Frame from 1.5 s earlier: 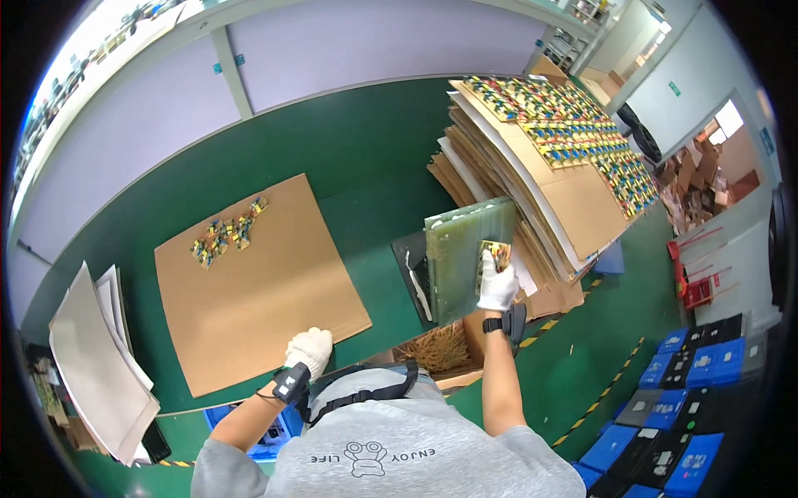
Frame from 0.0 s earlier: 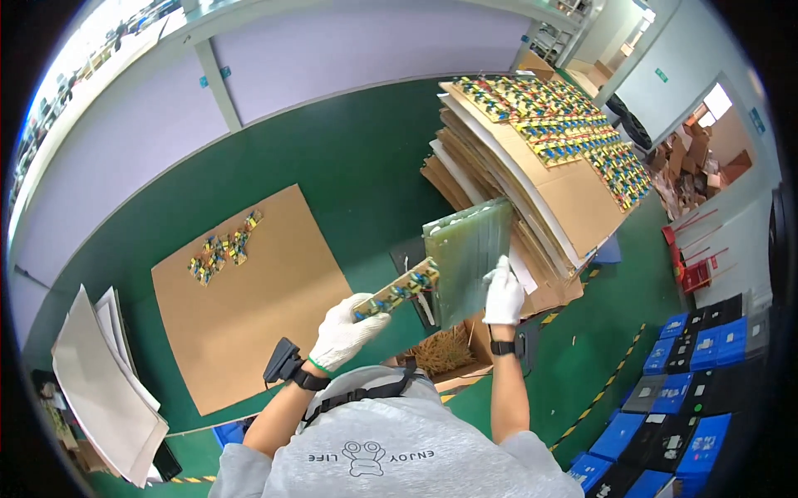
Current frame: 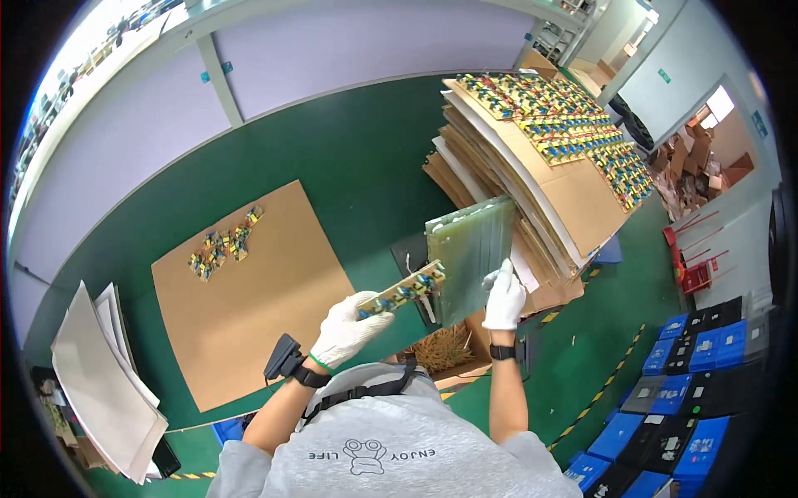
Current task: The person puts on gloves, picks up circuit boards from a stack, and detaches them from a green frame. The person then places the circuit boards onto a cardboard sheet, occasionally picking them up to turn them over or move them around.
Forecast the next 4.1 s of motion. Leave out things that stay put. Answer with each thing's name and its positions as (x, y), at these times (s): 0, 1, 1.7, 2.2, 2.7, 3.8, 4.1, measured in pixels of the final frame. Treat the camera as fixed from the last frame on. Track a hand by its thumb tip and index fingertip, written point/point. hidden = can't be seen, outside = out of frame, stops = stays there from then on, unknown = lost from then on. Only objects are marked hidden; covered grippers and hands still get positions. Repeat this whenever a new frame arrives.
circuit board panel with yellow components: (401, 290) (494, 253) (495, 259) (485, 275) (370, 302) (255, 318) (268, 324)
small circuit board: hidden hidden hidden hidden hidden (273, 267) (263, 252)
left hand: (389, 317)/(381, 302) (379, 314)/(353, 275) (380, 317)/(365, 292) (389, 322)/(379, 295) (355, 324)/(357, 304) (239, 319)/(253, 314) (243, 304)/(260, 311)
right hand: (505, 264)/(488, 281) (491, 254)/(501, 259) (506, 248)/(498, 256) (514, 258)/(495, 251) (437, 262)/(412, 264) (291, 248)/(302, 242) (266, 293)/(283, 308)

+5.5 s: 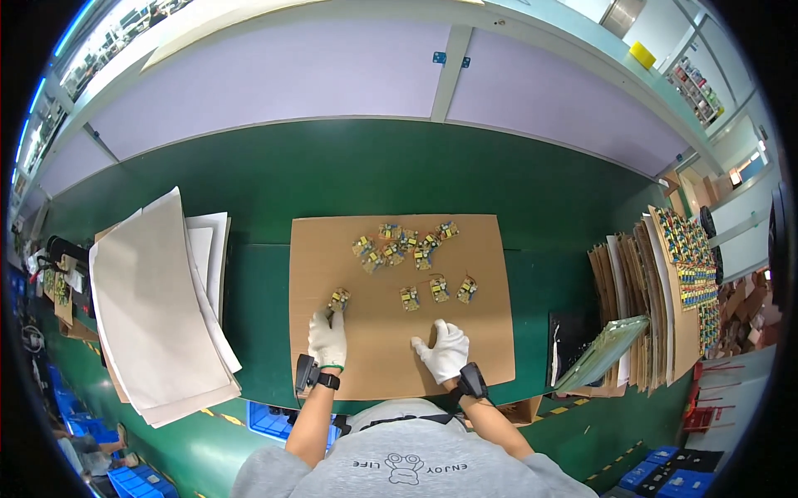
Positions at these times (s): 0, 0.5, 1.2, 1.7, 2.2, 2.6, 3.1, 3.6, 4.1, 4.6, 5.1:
circuit board panel with yellow components: (690, 302) (690, 302) (690, 302) (690, 302) (690, 302) (681, 296) (681, 283) (595, 357) (588, 370) (606, 353) (606, 350)
small circuit board: (338, 299) (362, 278) (375, 299) stops
left hand: (341, 310)/(327, 311) (380, 295)/(375, 295) (393, 303)/(390, 297) (386, 334)/(384, 319) (397, 355)/(394, 345) (387, 347)/(382, 343) (390, 338)/(385, 337) (579, 392)/(579, 368) (528, 378)/(516, 360) (517, 377)/(509, 364) (521, 373)/(514, 362)
right hand: (416, 344)/(438, 325) (413, 295)/(447, 281) (478, 303)/(502, 307) (495, 336)/(486, 355) (541, 368)/(539, 343) (700, 292)/(691, 290) (691, 280)/(687, 289) (610, 361)/(609, 348) (591, 370)/(592, 373) (608, 354)/(608, 352) (612, 349)/(612, 346)

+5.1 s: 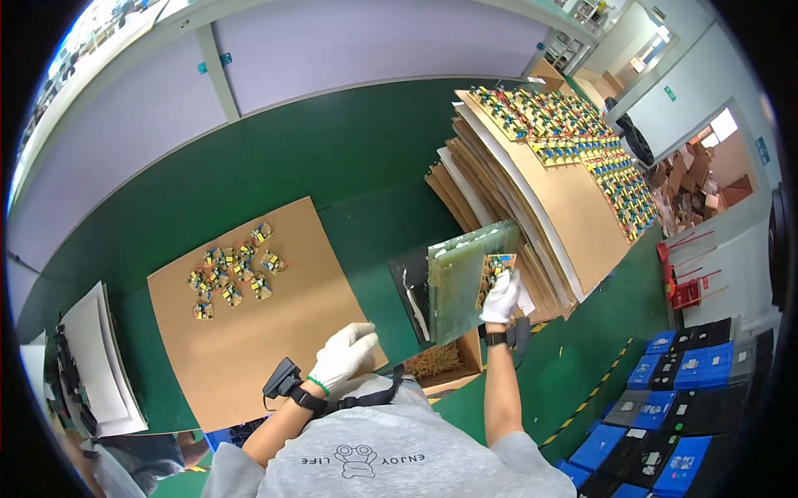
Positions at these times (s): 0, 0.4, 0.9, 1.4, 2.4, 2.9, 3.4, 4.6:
circuit board panel with yellow components: (496, 276) (479, 294) (404, 299) (418, 334) (497, 268) (410, 308) (319, 332) (312, 309)
left hand: (371, 339)/(368, 328) (403, 339)/(396, 325) (392, 331)/(386, 319) (400, 342)/(402, 328) (382, 334)/(367, 297) (386, 339)/(380, 304) (284, 335)/(295, 329) (249, 334)/(215, 321)
right hand: (503, 273)/(505, 269) (506, 281)/(489, 279) (502, 290)/(499, 275) (417, 346)/(430, 330) (491, 271)/(499, 269) (412, 322)/(421, 307) (340, 295)/(334, 311) (301, 273)/(306, 294)

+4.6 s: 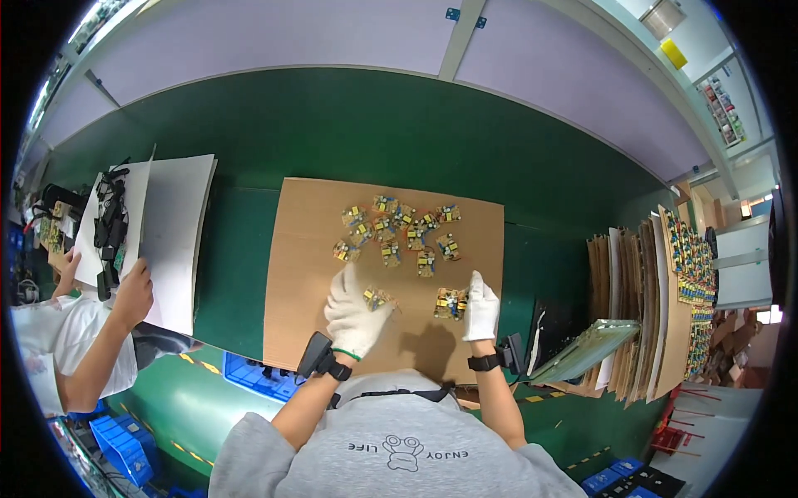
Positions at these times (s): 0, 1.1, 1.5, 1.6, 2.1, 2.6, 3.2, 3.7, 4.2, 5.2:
circuit board panel with yellow components: (692, 293) (692, 293) (692, 293) (692, 293) (692, 293) (692, 293) (692, 293) (692, 293) (681, 280) (602, 351)
left hand: (391, 302)/(356, 271) (380, 295)/(358, 279) (389, 292)/(381, 277) (388, 286)/(380, 275) (386, 284)/(370, 275) (357, 299)/(312, 275) (334, 264)/(302, 240) (347, 280)/(322, 268) (355, 301)/(326, 289) (440, 314)/(429, 283)
right hand: (476, 273)/(464, 292) (421, 293)/(418, 296) (405, 273)/(399, 292) (397, 276)/(393, 292) (409, 291)/(421, 287) (415, 307)/(461, 289) (417, 286)/(456, 266) (697, 311)/(689, 301) (683, 269)/(675, 277) (589, 364)/(593, 359)

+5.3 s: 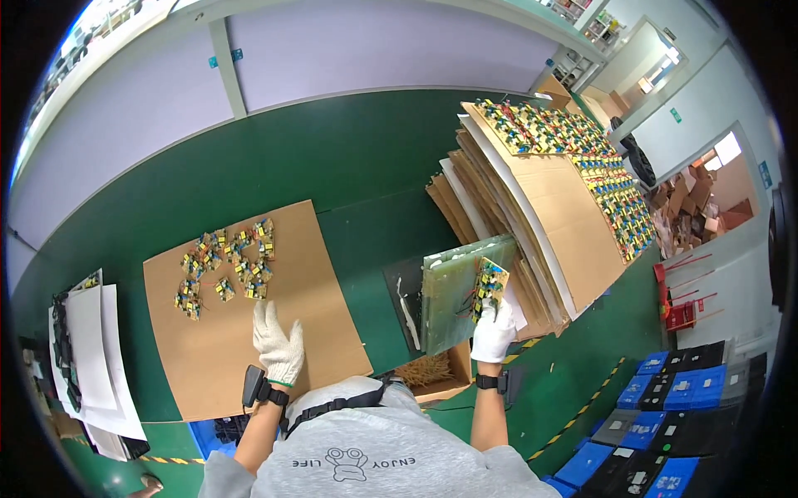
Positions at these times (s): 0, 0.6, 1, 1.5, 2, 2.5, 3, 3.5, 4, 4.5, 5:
circuit board panel with yellow components: (489, 288) (492, 283) (490, 280) (479, 293) (404, 317) (472, 312) (489, 289) (486, 287) (467, 294) (301, 350) (272, 336)
left hand: (294, 326)/(268, 303) (304, 326)/(280, 302) (323, 332)/(304, 307) (340, 330)/(323, 300) (378, 341)/(378, 327) (377, 348)/(357, 286) (360, 337)/(336, 293) (366, 350)/(351, 310) (358, 364)/(348, 326) (297, 354)/(302, 340) (254, 332)/(264, 325)
right hand: (489, 306)/(494, 299) (489, 283)/(496, 288) (482, 285)/(490, 294) (492, 293)/(478, 292) (430, 330)/(458, 310) (460, 325)/(472, 327) (477, 292)/(489, 299) (477, 283)/(489, 285) (465, 290)/(464, 297) (317, 308)/(331, 303) (282, 294)/(289, 311)

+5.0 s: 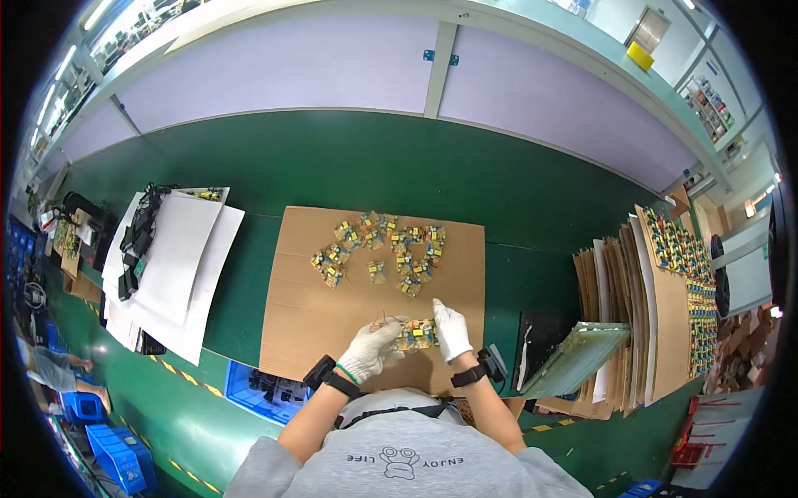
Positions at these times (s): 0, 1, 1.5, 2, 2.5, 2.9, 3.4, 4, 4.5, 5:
circuit board panel with yellow components: (411, 334) (412, 327) (402, 314) (413, 320) hidden hidden hidden hidden hidden hidden
circuit board panel with yellow components: (694, 362) (694, 362) (694, 362) (694, 362) (694, 362) (694, 362) (694, 362) (688, 344) (649, 359) (540, 383)
left hand: (397, 324)/(403, 320) (395, 298)/(403, 308) (377, 287)/(397, 301) (398, 288)/(406, 306) (392, 300)/(375, 298) (378, 304)/(358, 284) (359, 295)/(340, 278) (370, 306)/(351, 295) (457, 330)/(457, 321) (534, 409)/(533, 397)
right hand: (434, 300)/(428, 316) (428, 295)/(420, 313) (468, 264)/(480, 264) (426, 292)/(419, 307) (461, 292)/(460, 300) (448, 296)/(455, 298) (690, 367)/(695, 370) (680, 345)/(686, 347) (650, 373)/(656, 361) (563, 380)/(553, 367)

